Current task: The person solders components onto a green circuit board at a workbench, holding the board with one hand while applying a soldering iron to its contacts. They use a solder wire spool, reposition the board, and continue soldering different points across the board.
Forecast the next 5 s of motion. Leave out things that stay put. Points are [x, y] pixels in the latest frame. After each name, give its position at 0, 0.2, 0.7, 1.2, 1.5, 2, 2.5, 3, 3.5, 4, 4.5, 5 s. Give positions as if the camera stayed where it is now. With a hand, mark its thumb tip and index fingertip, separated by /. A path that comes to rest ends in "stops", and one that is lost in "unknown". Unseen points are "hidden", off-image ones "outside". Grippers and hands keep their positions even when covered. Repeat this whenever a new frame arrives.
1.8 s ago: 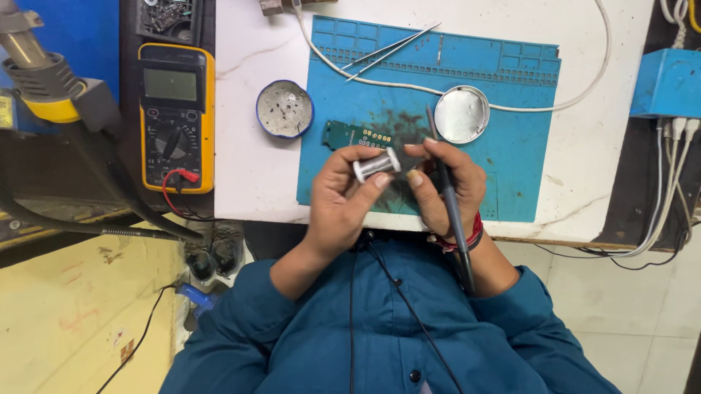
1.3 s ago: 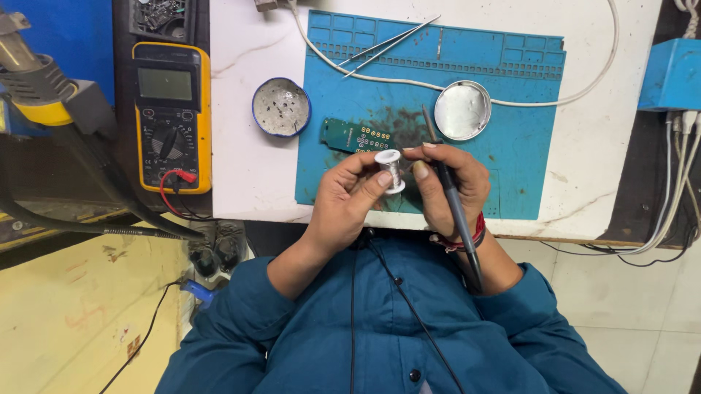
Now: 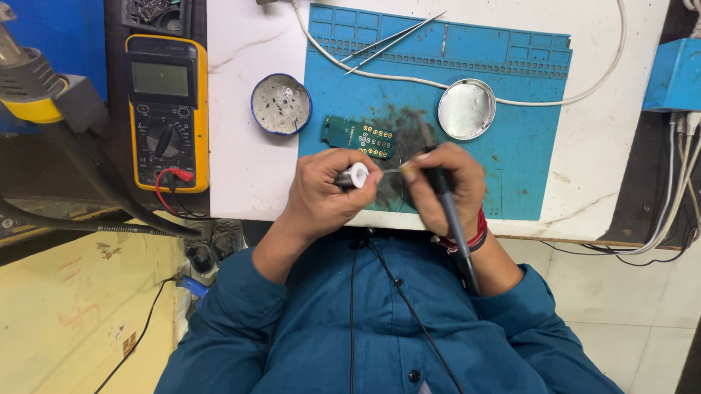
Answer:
grey soldering iron: [446, 197] [465, 188] [442, 202] [438, 203] [429, 206] [437, 200] stops
white solder wire spool: [354, 175] [362, 171] [363, 166] [364, 166] [364, 167] [362, 167] [363, 167] [362, 167] [362, 166] [363, 166] [362, 164] [365, 161]
left hand: [378, 176]/[372, 170] [374, 163]/[369, 158] [372, 158]/[367, 153] [372, 157]/[366, 152] [372, 157]/[367, 153] [370, 157]/[364, 154] [370, 156]/[364, 153] [370, 157]/[365, 153] [370, 155]/[365, 152] [371, 155]/[365, 152] [370, 155]/[366, 150] [373, 153]/[367, 146]
right hand: [411, 169]/[425, 156] [447, 163]/[466, 129] [411, 175]/[419, 172] [405, 176]/[414, 171] [403, 180]/[410, 173] [406, 174]/[413, 168] stops

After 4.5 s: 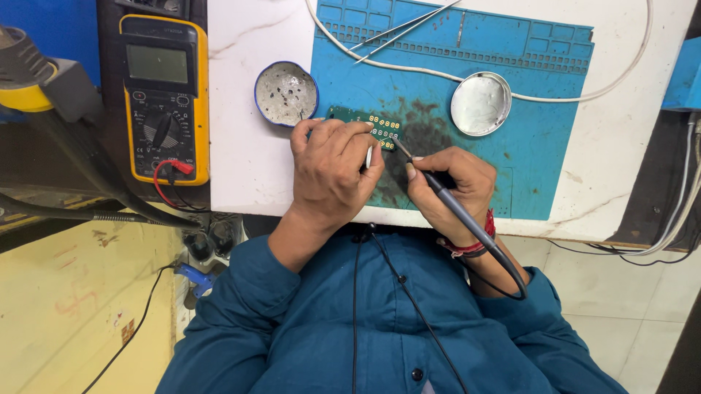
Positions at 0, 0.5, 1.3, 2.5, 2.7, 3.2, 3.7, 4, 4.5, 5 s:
green circuit board: [364, 128] [363, 128] [361, 128] [369, 133] [373, 138] stops
white solder wire spool: [368, 158] [371, 154] [350, 155] [228, 141] stops
left hand: [376, 148]/[372, 144] [379, 146]/[374, 139] [364, 143]/[357, 137] [375, 149]/[375, 101] [381, 154]/[375, 103] [381, 154]/[376, 106] stops

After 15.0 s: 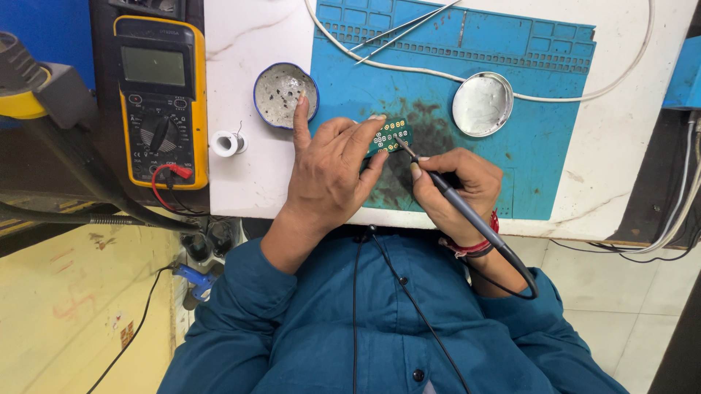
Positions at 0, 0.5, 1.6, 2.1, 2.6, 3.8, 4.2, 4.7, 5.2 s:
right hand: [418, 166]/[424, 162] [418, 166]/[424, 163] [422, 167]/[428, 165] [421, 166]/[429, 162] [420, 165]/[427, 161] [416, 167]/[421, 161] [414, 167]/[420, 162] [414, 166]/[420, 161] [422, 162]/[430, 148]

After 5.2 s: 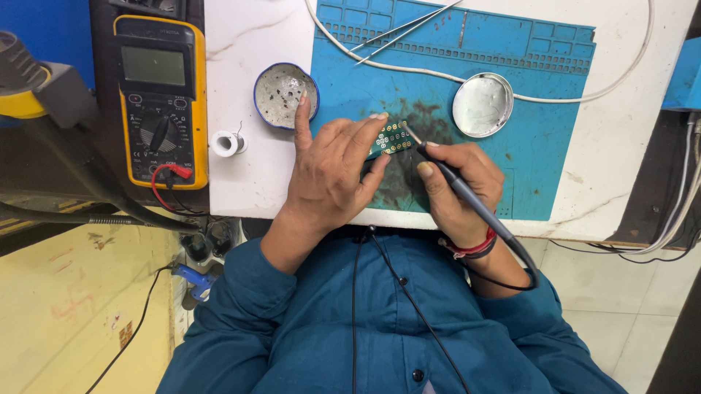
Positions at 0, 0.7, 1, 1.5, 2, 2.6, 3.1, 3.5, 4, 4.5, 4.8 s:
right hand: [421, 162]/[430, 149] [416, 164]/[422, 161] [416, 164]/[421, 161] [415, 165]/[421, 161] [415, 165]/[421, 161] [415, 166]/[422, 161] [415, 165]/[421, 160] [416, 164]/[421, 160] [414, 165]/[420, 160] [421, 159]/[426, 156] [419, 161]/[426, 157]

